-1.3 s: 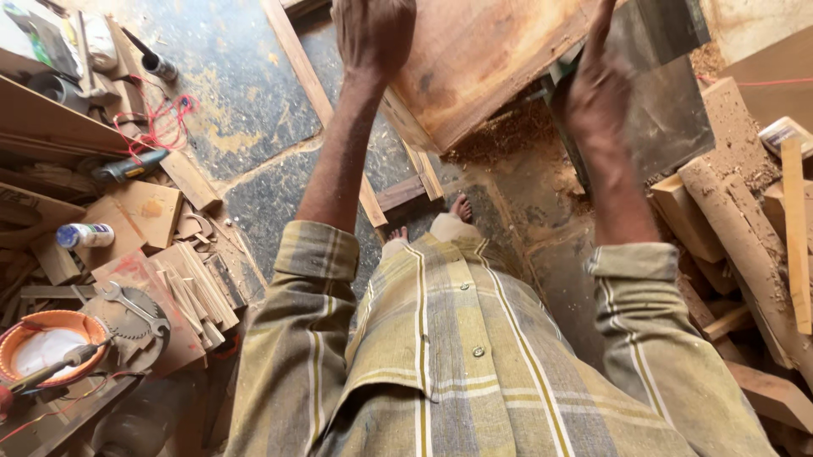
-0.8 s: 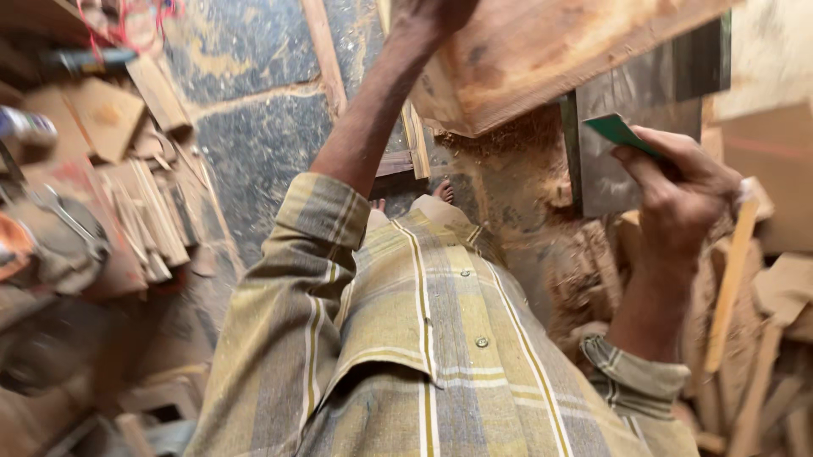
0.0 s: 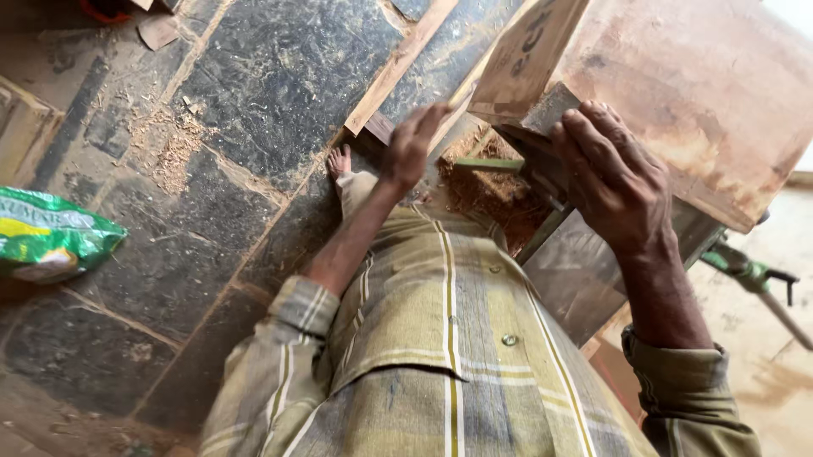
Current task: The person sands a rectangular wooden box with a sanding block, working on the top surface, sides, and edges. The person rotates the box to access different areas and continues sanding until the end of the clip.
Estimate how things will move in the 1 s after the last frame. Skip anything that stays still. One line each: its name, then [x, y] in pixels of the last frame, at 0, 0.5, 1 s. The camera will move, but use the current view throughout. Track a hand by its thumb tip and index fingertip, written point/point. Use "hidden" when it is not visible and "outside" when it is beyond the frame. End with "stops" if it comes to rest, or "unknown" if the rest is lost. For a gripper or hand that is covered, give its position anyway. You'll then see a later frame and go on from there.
green-backed sandpaper piece: [554, 112] [528, 81] [753, 133]
left hand: [432, 112]/[446, 111] [397, 148]/[396, 144] [370, 135]/[365, 130]
right hand: [567, 143]/[562, 133] [555, 102]/[549, 89] [770, 137]/[758, 134]

